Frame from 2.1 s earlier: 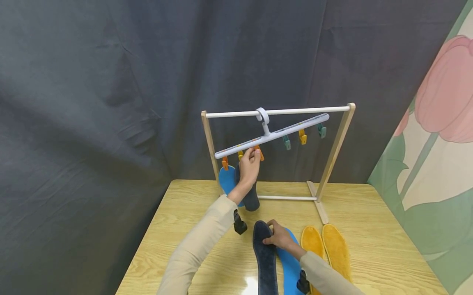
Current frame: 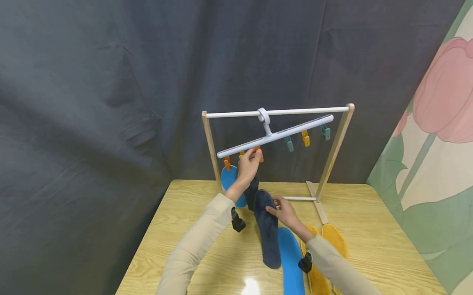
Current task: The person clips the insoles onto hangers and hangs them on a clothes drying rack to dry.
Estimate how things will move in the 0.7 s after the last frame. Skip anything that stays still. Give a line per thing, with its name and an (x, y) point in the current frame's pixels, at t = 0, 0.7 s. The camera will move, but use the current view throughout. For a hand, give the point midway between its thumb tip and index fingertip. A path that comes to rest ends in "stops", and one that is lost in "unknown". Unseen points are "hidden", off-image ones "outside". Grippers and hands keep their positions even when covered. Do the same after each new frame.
dark navy insole: (268, 228) (269, 211)
right hand: (274, 204) (275, 190)

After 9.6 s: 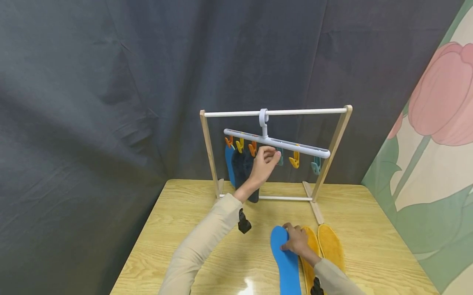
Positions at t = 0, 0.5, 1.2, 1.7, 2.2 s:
blue insole: (288, 265) (286, 263) (286, 261) (287, 257) (287, 253)
right hand: (288, 239) (288, 238) (287, 236) (292, 233) (290, 227)

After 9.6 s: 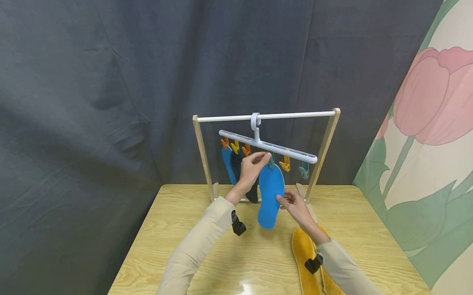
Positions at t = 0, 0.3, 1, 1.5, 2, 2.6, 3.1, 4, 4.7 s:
left hand: (274, 155) (272, 155) (281, 161) (284, 164) stops
right hand: (283, 194) (284, 196) (285, 202) (295, 211) (302, 223) (306, 235) stops

